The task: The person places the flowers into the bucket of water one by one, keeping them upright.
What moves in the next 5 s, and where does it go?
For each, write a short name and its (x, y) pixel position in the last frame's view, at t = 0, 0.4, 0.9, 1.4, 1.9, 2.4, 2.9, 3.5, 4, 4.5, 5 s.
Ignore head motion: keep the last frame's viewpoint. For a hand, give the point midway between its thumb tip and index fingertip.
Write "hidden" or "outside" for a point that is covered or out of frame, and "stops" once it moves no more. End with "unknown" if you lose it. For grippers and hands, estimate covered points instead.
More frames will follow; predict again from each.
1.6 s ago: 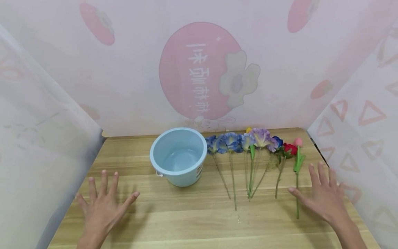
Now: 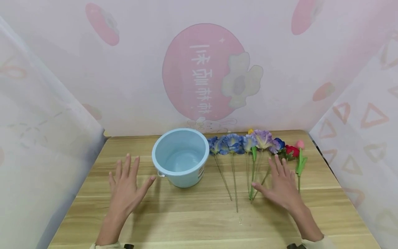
blue iris flower: (215, 147) (215, 147) (215, 147) (215, 147) (215, 147) (215, 147) (214, 147) (215, 136) (220, 125) (215, 107) (206, 93)
left hand: (140, 165) (143, 159) (147, 153) stops
right hand: (253, 168) (239, 166) (227, 164) (221, 162) (216, 162) (214, 161) (211, 165) (214, 159) (214, 151) (210, 137) (200, 124)

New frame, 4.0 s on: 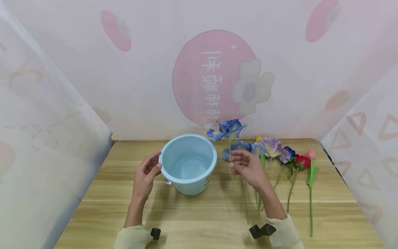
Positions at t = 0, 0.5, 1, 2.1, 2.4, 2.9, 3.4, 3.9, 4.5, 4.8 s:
blue iris flower: (228, 131) (224, 113) (216, 98) (182, 110) (176, 116) (168, 124) (166, 128) (166, 129) (165, 133) (165, 133)
right hand: (222, 158) (218, 143) (208, 130) (181, 137) (177, 142) (172, 148) (171, 151) (172, 152) (172, 150) (173, 148)

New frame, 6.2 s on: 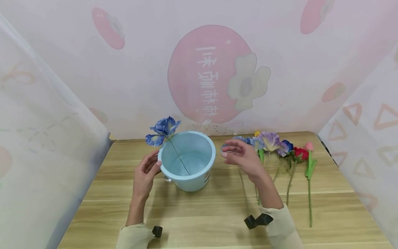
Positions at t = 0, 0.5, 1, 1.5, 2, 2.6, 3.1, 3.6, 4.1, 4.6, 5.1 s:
pink tulip: (309, 174) (309, 174) (309, 174) (309, 174) (309, 174) (309, 174) (307, 174) (304, 173) (299, 162) (275, 152) (258, 143)
right hand: (217, 148) (232, 152) (249, 154) (271, 158) (298, 165) (303, 173) (300, 176) (303, 175) (302, 164) (286, 151) (263, 142)

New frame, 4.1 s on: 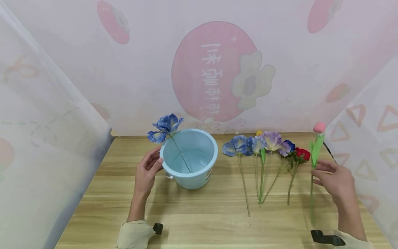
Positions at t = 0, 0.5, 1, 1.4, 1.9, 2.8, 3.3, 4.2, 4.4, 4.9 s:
pink tulip: (314, 161) (297, 149) (274, 139) (253, 133) (231, 126) (209, 111) (199, 119) (187, 133) (185, 133) (185, 136)
right hand: (304, 165) (288, 151) (266, 142) (245, 135) (225, 128) (202, 114) (191, 122) (181, 136) (180, 138) (179, 141)

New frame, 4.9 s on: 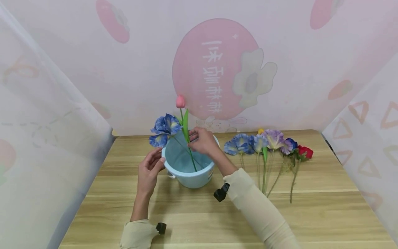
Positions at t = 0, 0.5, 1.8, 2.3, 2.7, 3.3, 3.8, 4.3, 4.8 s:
right hand: (181, 140) (182, 135) (238, 138) (263, 143) (281, 148) (294, 152) (292, 159) (291, 163) (288, 164)

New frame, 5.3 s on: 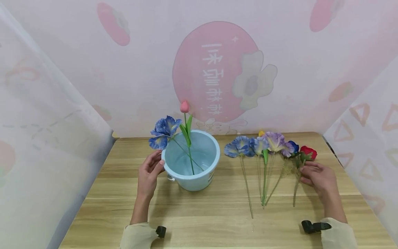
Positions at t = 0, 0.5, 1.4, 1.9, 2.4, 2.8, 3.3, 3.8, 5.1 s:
red rose: (307, 156) (314, 150) (296, 130) (284, 114) (268, 101) (253, 96) (239, 97) (219, 103) (196, 117)
right hand: (291, 166) (298, 160) (281, 145) (265, 131) (249, 119) (236, 114) (221, 114) (206, 119) (189, 131)

